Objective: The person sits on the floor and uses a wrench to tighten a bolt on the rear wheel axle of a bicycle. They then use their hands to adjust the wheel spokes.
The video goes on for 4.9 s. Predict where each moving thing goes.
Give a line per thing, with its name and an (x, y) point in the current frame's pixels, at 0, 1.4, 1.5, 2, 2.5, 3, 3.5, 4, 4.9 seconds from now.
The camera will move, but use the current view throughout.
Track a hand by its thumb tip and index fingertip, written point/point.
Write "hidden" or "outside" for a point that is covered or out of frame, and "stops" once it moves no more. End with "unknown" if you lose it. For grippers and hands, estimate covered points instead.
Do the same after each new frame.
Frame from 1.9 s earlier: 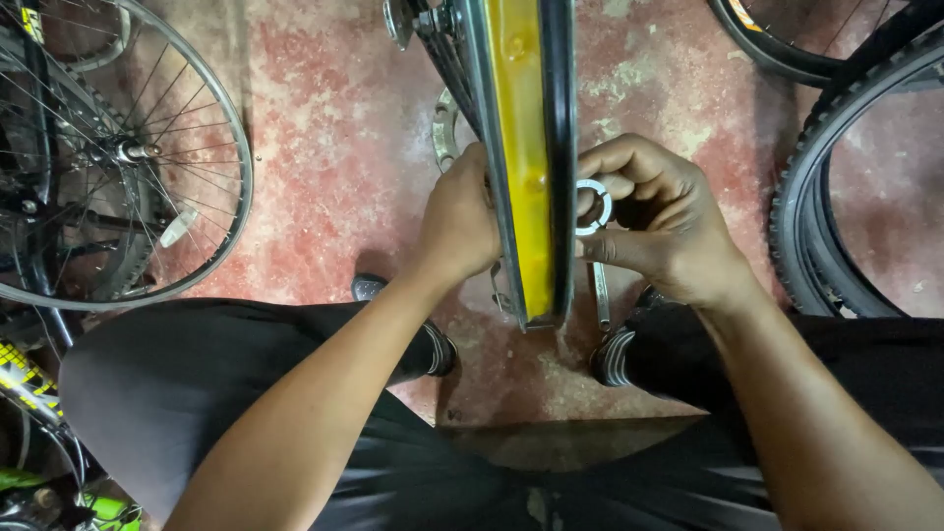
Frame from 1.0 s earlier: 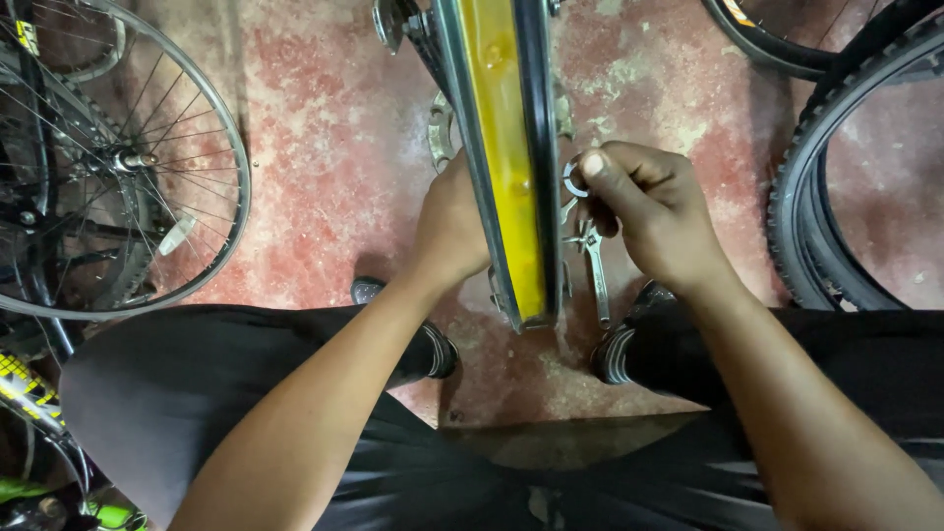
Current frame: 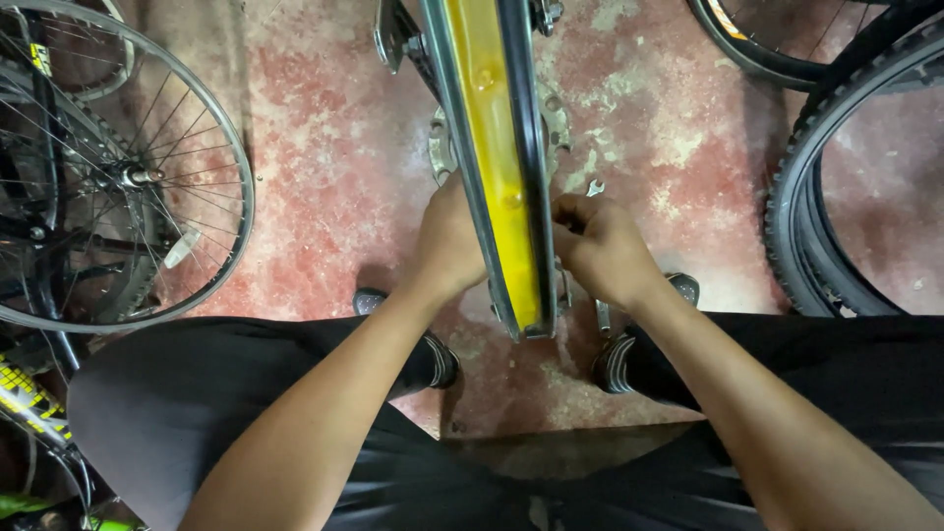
bicycle wheel with yellow rim tape: (493, 130) (516, 129) (513, 131) (492, 133) (494, 129) (497, 128) (510, 123) (501, 125) (492, 127)
right hand: (545, 229)/(544, 241) (546, 267)/(542, 250) (545, 265)/(538, 253) (532, 258)/(524, 239) (543, 265)/(534, 245) (530, 277)/(534, 274) (537, 274)/(544, 268) (561, 278)/(546, 276) (543, 275)/(563, 276)

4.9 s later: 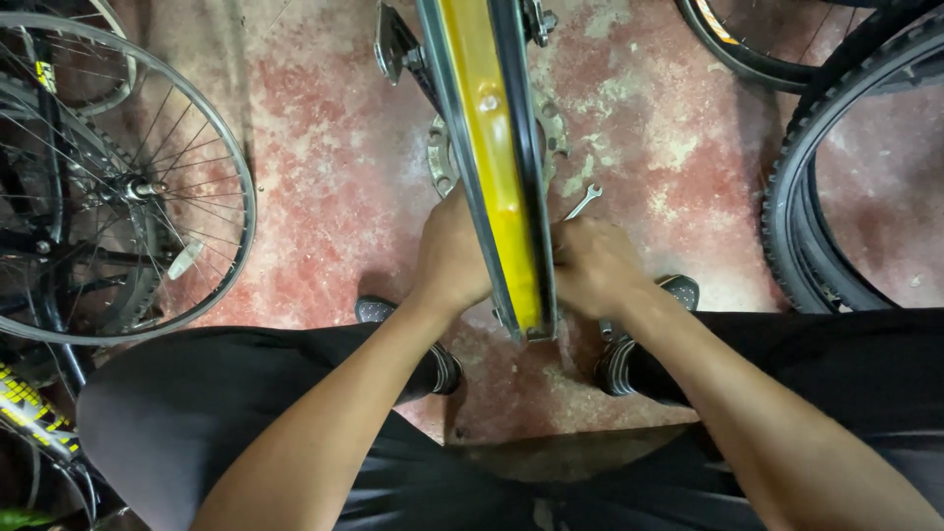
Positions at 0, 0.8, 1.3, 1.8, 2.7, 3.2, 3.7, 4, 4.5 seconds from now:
bicycle wheel with yellow rim tape: (493, 133) (492, 136) (466, 136) (449, 132) (489, 131) (506, 130) (509, 128) (514, 130) (482, 129)
left hand: (527, 218)/(505, 190) (510, 232)/(501, 196) (526, 236)/(532, 208) (528, 240)/(529, 223) (519, 227)/(513, 227) (529, 235)/(528, 229) (531, 268)/(528, 256) (522, 265)/(524, 258) (515, 256)/(516, 247)
right hand: (545, 278)/(564, 279) (548, 255)/(534, 248) (549, 252)/(535, 231) (536, 256)/(524, 242) (562, 274)/(545, 265) (539, 283)/(531, 257) (547, 278)/(536, 242) (562, 250)/(559, 233) (542, 248)/(528, 239)

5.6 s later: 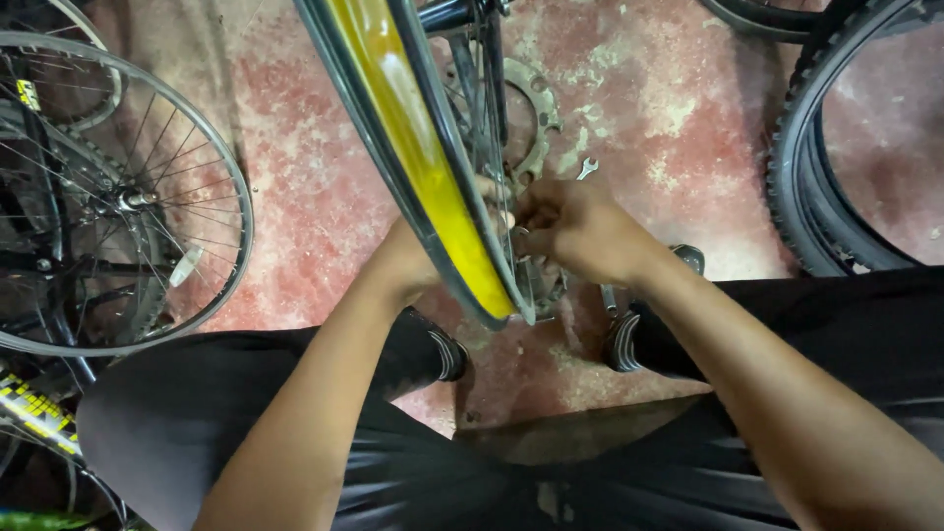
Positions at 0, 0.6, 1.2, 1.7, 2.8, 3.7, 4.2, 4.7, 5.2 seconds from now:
silver ring spoke wrench: hidden (515, 242) (514, 242) hidden (598, 247) hidden hidden hidden (528, 247)
bicycle wheel with yellow rim tape: (423, 125) (409, 125) (396, 122) (435, 127) (608, 99) (548, 135) (446, 136) (512, 129) (543, 116)
left hand: (494, 227)/(499, 206) (492, 230)/(500, 210) (492, 238)/(501, 219) (482, 227)/(492, 209) (507, 209)/(495, 226) (506, 209)/(499, 195) (511, 211)/(510, 195) (495, 205)/(488, 203) (507, 214)/(500, 212)
right hand: (523, 248)/(515, 225) (526, 251)/(513, 232) (522, 256)/(518, 231) (520, 257)/(511, 230) (549, 249)/(534, 231) (550, 257)/(535, 230) (531, 255)/(517, 230) (567, 264)/(543, 260) (557, 265)/(540, 259)

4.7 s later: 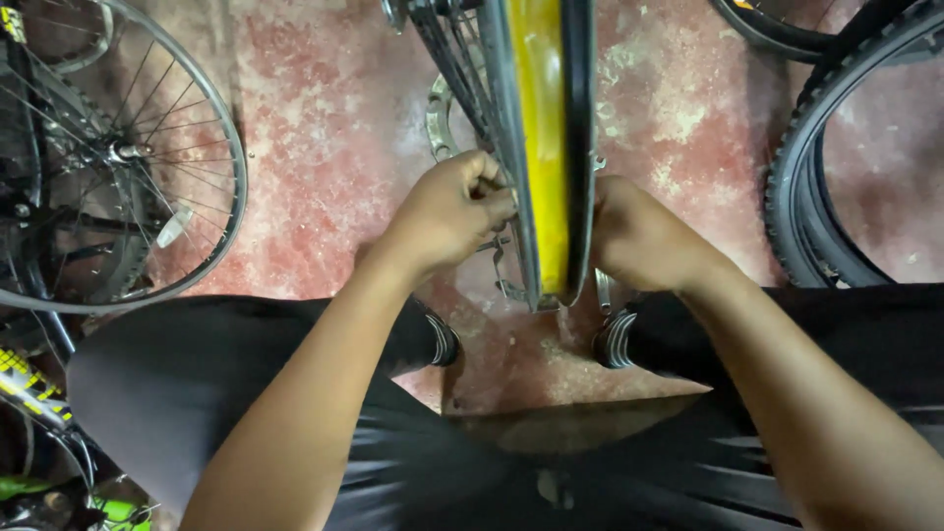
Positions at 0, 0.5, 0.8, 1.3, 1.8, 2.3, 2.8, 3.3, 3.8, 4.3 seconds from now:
silver ring spoke wrench: hidden (541, 239) (545, 245) hidden hidden hidden hidden hidden (558, 216) (547, 221)
bicycle wheel with yellow rim tape: (538, 118) (571, 109) (578, 110) (567, 111) (561, 110) (543, 109) (538, 128) (473, 103) (437, 99) (455, 110)
left hand: (512, 193)/(503, 191) (523, 203)/(514, 201) (519, 201)/(514, 197) (535, 238)/(520, 238) (533, 243)/(514, 241) (526, 237)/(511, 232) (522, 218)/(522, 198) (544, 211)/(552, 195) (484, 178)/(491, 166) (478, 215)/(481, 199)
right hand: (578, 260)/(555, 254) (568, 260)/(551, 252) (568, 257)/(555, 248) (562, 261)/(560, 250) (576, 247)/(582, 235) (576, 251)/(553, 241) (569, 204)/(567, 182) (581, 214)/(559, 192) (563, 230)/(548, 210) (550, 241)/(548, 219)

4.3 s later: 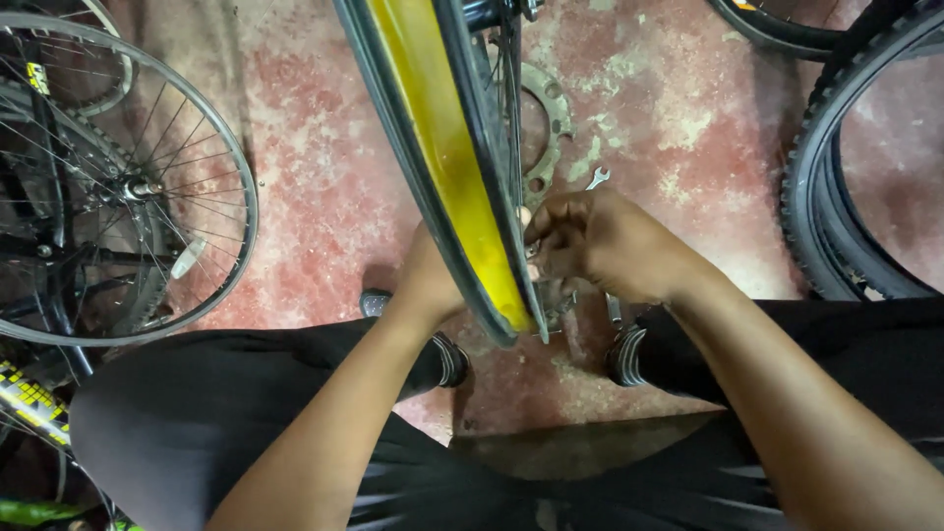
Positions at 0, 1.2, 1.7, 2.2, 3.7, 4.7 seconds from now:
bicycle wheel with yellow rim tape: (447, 133) (479, 132) (441, 133) (435, 127) (461, 137) (477, 143)
left hand: (475, 236)/(477, 218) (526, 251)/(519, 221) (487, 240)/(492, 245) (475, 219)/(479, 220) (488, 239)/(489, 228) (501, 246)/(502, 229)
right hand: (536, 273)/(534, 249) (530, 298)/(521, 273) (543, 256)/(532, 228) (518, 283)/(509, 258) (514, 281)/(510, 247) (529, 283)/(519, 255)

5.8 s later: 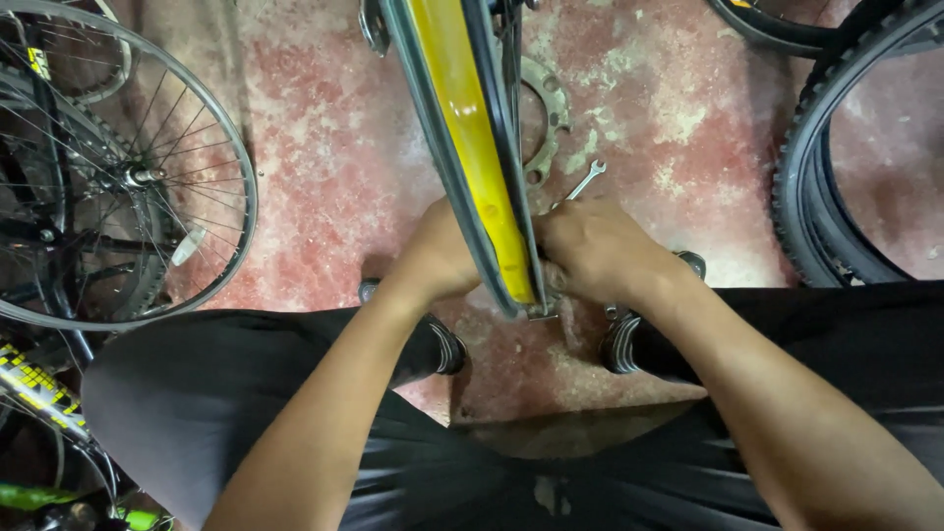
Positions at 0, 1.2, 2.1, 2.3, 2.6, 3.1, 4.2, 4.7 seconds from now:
bicycle wheel with yellow rim tape: (468, 121) (486, 121) (481, 112) (473, 110) (474, 114) (502, 118) (517, 122) (544, 121)
left hand: (540, 244)/(541, 219) (522, 278)/(540, 232) (517, 262)/(521, 236) (499, 242)/(509, 229) (495, 232)/(505, 221) (511, 219)/(512, 196) (515, 224)/(517, 215) (522, 225)/(522, 225)
right hand: (546, 269)/(553, 253) (559, 225)/(565, 220) (541, 250)/(534, 248) (541, 251)/(531, 248) (524, 265)/(511, 246) (524, 266)/(512, 239) (550, 256)/(540, 237) (561, 258)/(545, 241)

